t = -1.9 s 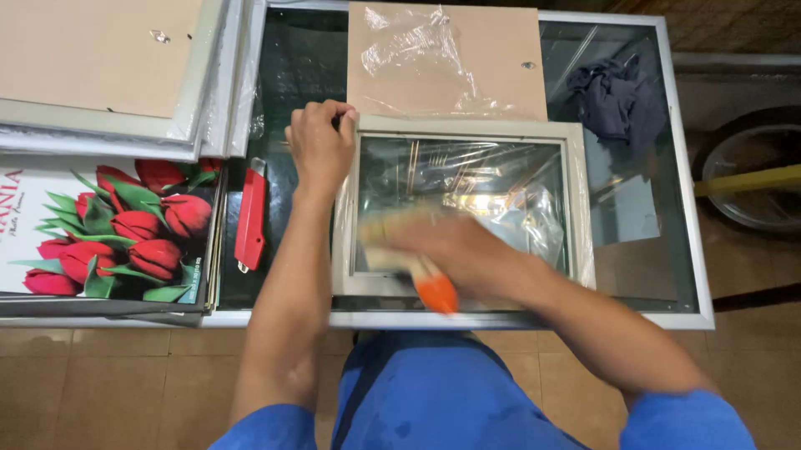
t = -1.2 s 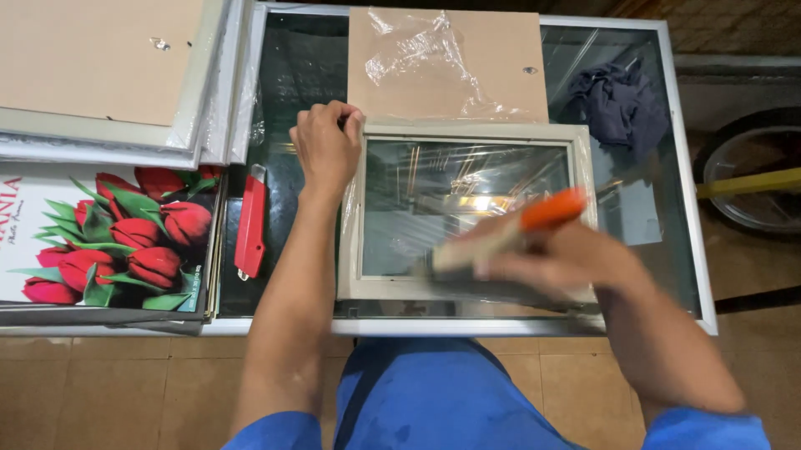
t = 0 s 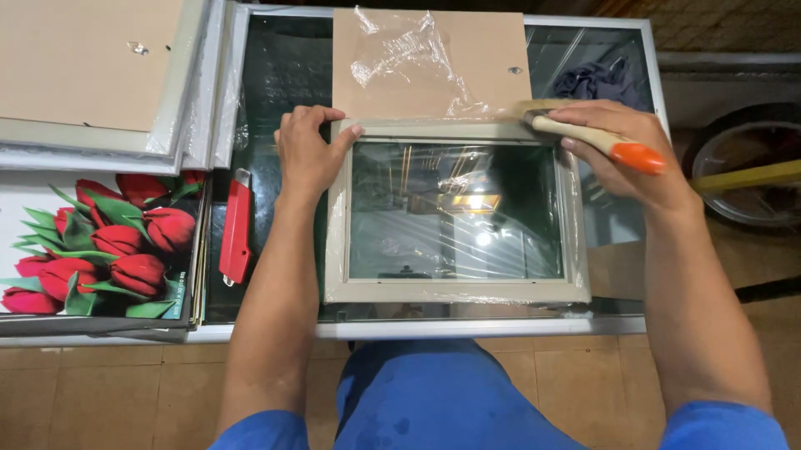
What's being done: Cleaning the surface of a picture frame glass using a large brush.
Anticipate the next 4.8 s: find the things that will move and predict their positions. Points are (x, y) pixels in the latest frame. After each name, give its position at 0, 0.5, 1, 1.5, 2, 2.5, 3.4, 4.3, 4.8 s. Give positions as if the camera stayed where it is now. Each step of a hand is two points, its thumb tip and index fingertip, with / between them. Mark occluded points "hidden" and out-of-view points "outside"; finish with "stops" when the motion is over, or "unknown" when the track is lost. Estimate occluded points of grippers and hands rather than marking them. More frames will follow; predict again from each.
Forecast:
large paintbrush with orange-tipped handle: (582, 134) (633, 286) (483, 126) (440, 197) (646, 214) (597, 261) (383, 171) (631, 137) (449, 166)
left hand: (356, 132)/(340, 119) (347, 125)/(337, 119) (346, 130)/(344, 120) (348, 128)/(343, 124) (346, 129)/(340, 123) (344, 128)/(339, 121) (328, 117)/(324, 105) (345, 125)/(336, 123) (345, 126)/(337, 125)
right hand: (566, 149)/(554, 119) (617, 311)/(590, 278) (463, 127)/(468, 106) (406, 207)/(409, 179) (626, 209)/(628, 192) (574, 261)/(571, 239) (374, 176)/(355, 172) (615, 141)/(605, 130) (431, 162)/(429, 143)

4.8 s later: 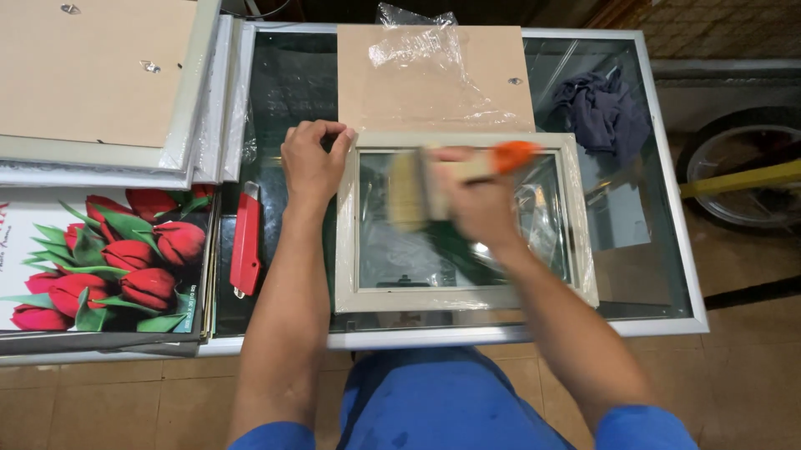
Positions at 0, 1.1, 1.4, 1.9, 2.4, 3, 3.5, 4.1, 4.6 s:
large paintbrush with orange-tipped handle: (457, 174) (650, 209) (396, 185) (432, 177) (465, 172) (493, 191) (580, 149) (589, 216) (539, 139)
right hand: (438, 170)/(436, 151) (623, 202)/(630, 181) (384, 196)/(368, 173) (420, 189)/(409, 167) (457, 186)/(441, 171) (490, 185)/(475, 182) (565, 165)/(555, 145) (564, 237)/(549, 211) (517, 141)/(519, 122)

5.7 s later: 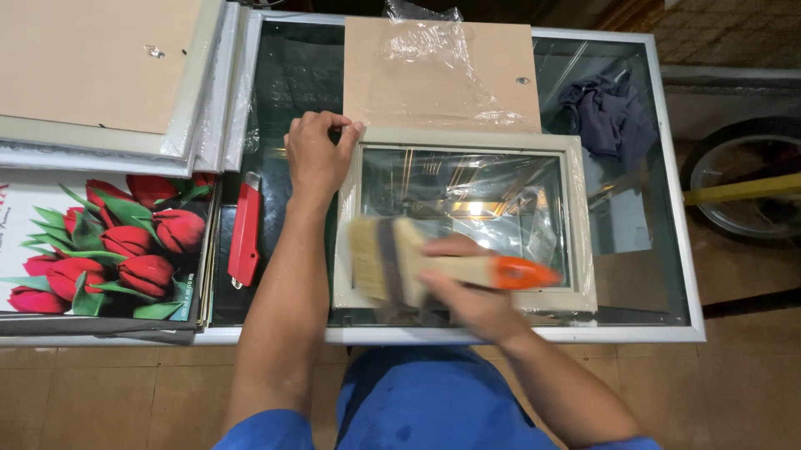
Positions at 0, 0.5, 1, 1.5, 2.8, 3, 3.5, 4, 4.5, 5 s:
large paintbrush with orange-tipped handle: (441, 267) (706, 283) (472, 222) (350, 91) (550, 154) (506, 161) (439, 153) (357, 190) (382, 230) (442, 227)
left hand: (358, 127)/(347, 130) (358, 123)/(341, 108) (478, 270)/(476, 228) (366, 110)/(366, 90) (581, 156)/(571, 137) (523, 158)/(526, 147) (475, 161)/(463, 147) (364, 196)/(374, 183) (400, 241)/(392, 234) (448, 243)/(433, 232)
right hand: (421, 281)/(423, 252) (687, 283)/(697, 264) (514, 229)/(503, 189) (550, 139)/(535, 137) (638, 119)/(568, 97) (582, 123)/(555, 110) (589, 123)/(544, 118) (580, 124)/(547, 121) (570, 127)/(546, 123) (540, 144)/(533, 131)

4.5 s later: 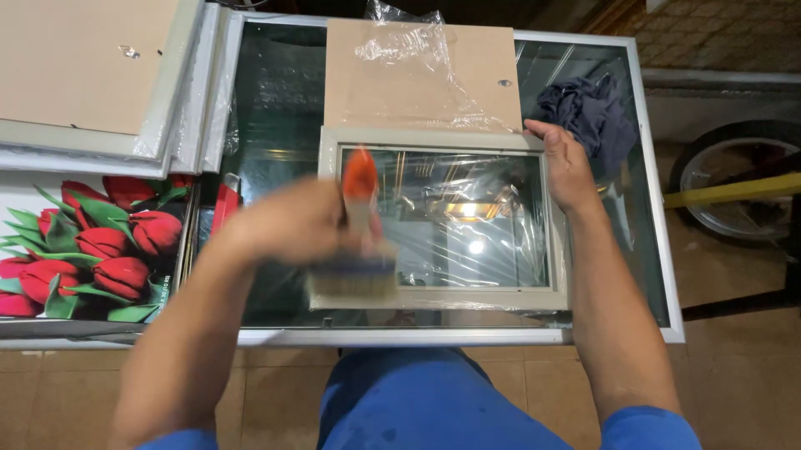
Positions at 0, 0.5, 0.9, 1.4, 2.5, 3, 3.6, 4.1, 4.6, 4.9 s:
large paintbrush with orange-tipped handle: (357, 235) (418, 231) (473, 183) (500, 116) (530, 116) (308, 112) (344, 282) (457, 257) (448, 204) (469, 213)
left hand: (375, 246)/(369, 238) (423, 249)/(410, 237) (480, 207)/(478, 201) (486, 126)/(497, 120) (548, 117)/(533, 108) (324, 119)/(320, 102) (358, 299)/(360, 278) (478, 257)/(469, 249) (475, 207)/(458, 198) (483, 212)/(472, 200)
right hand: (550, 131)/(528, 127) (523, 149)/(516, 135) (529, 146)/(517, 137) (548, 135)/(522, 137) (602, 120)/(575, 94) (526, 144)/(534, 115) (532, 144)/(534, 122) (533, 143)/(531, 121) (567, 129)/(540, 111) (557, 132)/(539, 113)

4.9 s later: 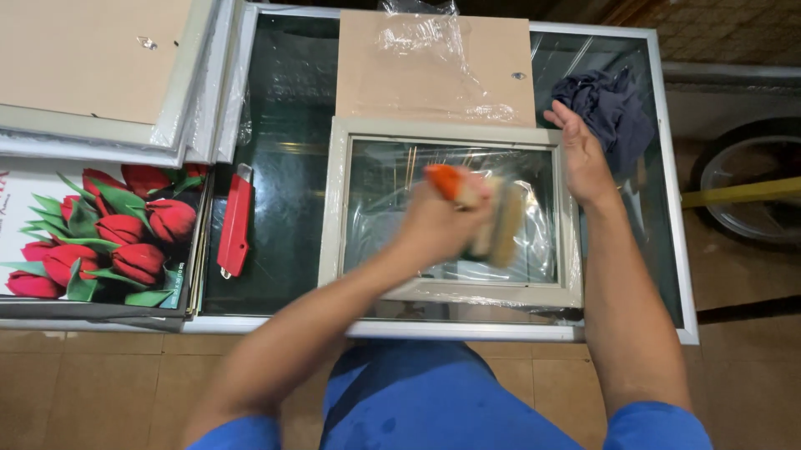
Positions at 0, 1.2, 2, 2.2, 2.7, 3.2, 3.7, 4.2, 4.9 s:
large paintbrush with orange-tipped handle: (477, 205) (377, 133) (392, 140) (417, 139) (393, 281) (471, 154) (395, 190) (553, 199) (580, 201)
left hand: (491, 204)/(481, 192) (400, 141)/(389, 123) (403, 164)/(396, 92) (333, 70)/(351, 64) (340, 118)/(339, 117) (343, 121)/(338, 121) (345, 121)/(337, 123) (354, 125)/(340, 123) (341, 116)/(338, 121)
right hand: (570, 125)/(552, 106) (571, 123)/(551, 104) (430, 206)/(432, 111) (411, 173)/(393, 151) (390, 315)/(362, 286) (449, 157)/(444, 128) (370, 193)/(365, 156) (528, 200)/(515, 169) (541, 201)/(543, 168)

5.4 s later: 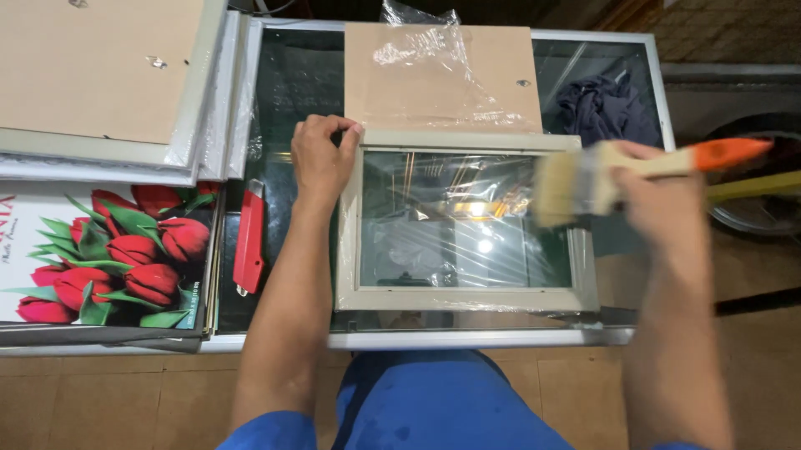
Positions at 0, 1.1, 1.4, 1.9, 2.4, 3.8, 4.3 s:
large paintbrush with orange-tipped handle: (636, 170) (411, 290) (446, 189) (467, 189) (499, 194) (617, 305) (430, 134)
right hand: (616, 172)/(620, 145) (403, 298)/(393, 286) (428, 201)/(417, 180) (458, 204)/(445, 181) (490, 202)/(477, 185) (619, 320)/(572, 301) (405, 136)/(409, 108)

